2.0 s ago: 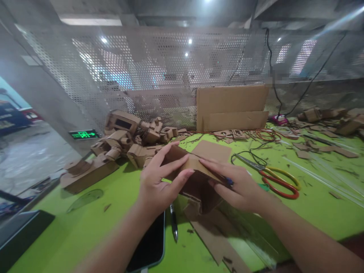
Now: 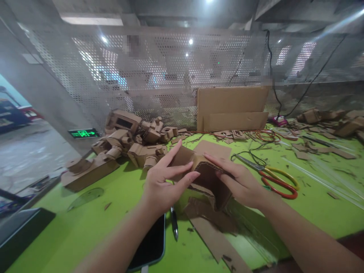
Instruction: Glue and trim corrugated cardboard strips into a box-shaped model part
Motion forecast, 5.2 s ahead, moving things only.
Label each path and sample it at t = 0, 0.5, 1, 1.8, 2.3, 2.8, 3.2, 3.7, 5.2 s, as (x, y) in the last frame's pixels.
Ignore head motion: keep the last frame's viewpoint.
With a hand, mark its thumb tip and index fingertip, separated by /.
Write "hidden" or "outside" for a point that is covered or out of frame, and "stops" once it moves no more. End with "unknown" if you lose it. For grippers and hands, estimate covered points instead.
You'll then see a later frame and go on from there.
boot-shaped cardboard model part: (202, 175) (203, 177) (204, 177) (213, 159) (198, 149) (190, 144) (196, 145) (199, 144) (204, 149)
left hand: (195, 173)/(194, 162) (195, 173)/(195, 162) (195, 174)/(196, 163) (201, 176)/(193, 155) (213, 180)/(192, 159) (198, 168)/(177, 144) (198, 167)/(182, 152) (204, 175)/(188, 153) (191, 165)/(202, 166)
right hand: (218, 172)/(203, 155) (217, 174)/(204, 157) (220, 174)/(205, 158) (226, 152)/(224, 148) (210, 149)/(210, 137) (208, 153)/(200, 146) (210, 159)/(206, 150) (207, 164)/(206, 152) (225, 150)/(226, 134)

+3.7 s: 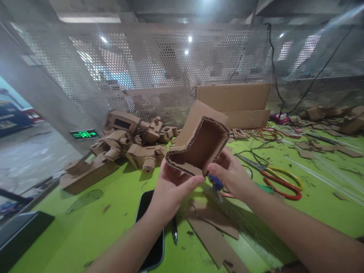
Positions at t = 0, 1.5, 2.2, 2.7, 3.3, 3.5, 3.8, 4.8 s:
boot-shaped cardboard model part: (198, 144) (204, 150) (209, 153) (210, 153) (209, 154) (208, 152) (206, 151) (174, 135)
left hand: (203, 177)/(187, 154) (190, 167)/(201, 168) (193, 172)/(207, 176) (187, 166)/(207, 173) (193, 170)/(209, 177) (193, 169)/(209, 177) (191, 165)/(205, 172) (182, 159)/(173, 156)
right hand: (207, 166)/(206, 152) (225, 150)/(226, 133) (231, 155)/(221, 138) (232, 155)/(222, 135) (232, 157)/(220, 137) (231, 157)/(219, 142) (229, 154)/(218, 138) (229, 185)/(218, 172)

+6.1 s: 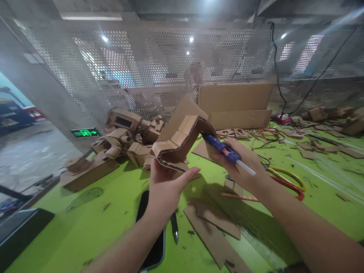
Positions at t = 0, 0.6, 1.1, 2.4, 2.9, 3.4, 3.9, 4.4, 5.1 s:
blue hot glue gun: (223, 150) (223, 151) (222, 151) (210, 169) (208, 173) (214, 163) (209, 174) (210, 172) (224, 153)
left hand: (198, 169)/(177, 154) (198, 171)/(178, 155) (198, 171)/(177, 153) (196, 169)/(176, 153) (197, 170)/(174, 152) (199, 169)/(179, 158) (196, 172)/(176, 154) (197, 169)/(180, 160) (197, 173)/(183, 162)
right hand: (216, 155)/(219, 152) (218, 155)/(223, 152) (216, 156)/(221, 152) (212, 173)/(216, 171) (215, 177)/(216, 177) (213, 167)/(223, 171) (215, 176)/(217, 176) (215, 175)/(217, 174) (218, 157)/(225, 161)

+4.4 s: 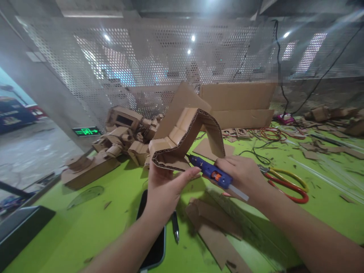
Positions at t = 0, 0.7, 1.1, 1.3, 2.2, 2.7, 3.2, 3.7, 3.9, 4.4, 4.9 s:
boot-shaped cardboard model part: (182, 130) (186, 132) (182, 131) (166, 128) (169, 125) (176, 123) (179, 121) (174, 119) (178, 119) (176, 118) (172, 117)
blue hot glue gun: (211, 171) (226, 153) (222, 158) (216, 166) (219, 161) (221, 154) (221, 155) (223, 158) (225, 154) (225, 160) (227, 161)
left hand: (199, 169)/(181, 159) (199, 172)/(184, 161) (194, 166)/(178, 156) (176, 151)/(164, 147) (163, 147)/(169, 153) (186, 163)/(177, 152) (187, 164)/(181, 154) (184, 163)/(180, 155) (188, 162)/(184, 157) (186, 163)/(181, 151) (184, 161)/(179, 149)
right hand: (216, 175)/(219, 174) (220, 157)/(227, 161) (218, 162)/(226, 166) (216, 172)/(224, 173) (213, 169)/(213, 177) (215, 160)/(220, 176) (213, 162)/(217, 170) (215, 165)/(226, 179) (215, 162)/(226, 178) (216, 168)/(228, 182) (217, 171)/(231, 186)

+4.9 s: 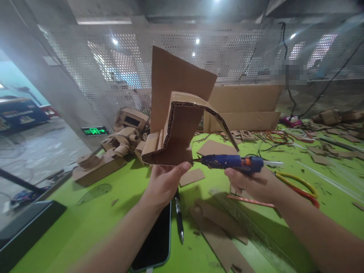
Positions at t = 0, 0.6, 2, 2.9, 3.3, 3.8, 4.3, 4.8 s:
boot-shaped cardboard model part: (179, 118) (180, 118) (183, 129) (201, 136) (207, 140) (210, 141) (206, 144) (205, 147)
blue hot glue gun: (233, 163) (233, 163) (226, 186) stops
left hand: (190, 162)/(185, 150) (190, 163)/(186, 154) (186, 155)/(180, 153) (208, 172)/(195, 157) (215, 178)/(199, 157) (215, 180)/(198, 160) (216, 181)/(200, 159) (211, 175)/(199, 156)
right hand: (222, 172)/(236, 188) (221, 173)/(235, 188) (234, 152)/(222, 143) (221, 163)/(205, 165) (221, 163)/(225, 176) (218, 167)/(217, 175) (215, 162)/(222, 184) (219, 163)/(217, 177)

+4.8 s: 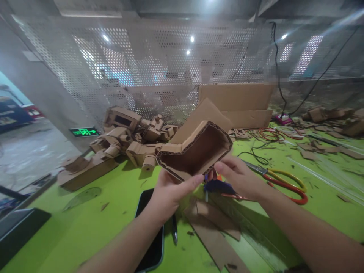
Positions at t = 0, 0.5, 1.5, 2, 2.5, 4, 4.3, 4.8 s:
left hand: (204, 175)/(192, 155) (192, 163)/(204, 167) (191, 173)/(195, 159) (194, 178)/(195, 163) (191, 179)/(193, 163) (190, 169)/(200, 163) (194, 172)/(201, 164) (194, 186)/(197, 171)
right hand: (212, 162)/(211, 177) (223, 146)/(227, 124) (218, 159)/(227, 131) (218, 157)/(228, 135) (220, 162)/(230, 133) (218, 156)/(217, 148) (219, 156)/(217, 146) (220, 161)/(215, 146)

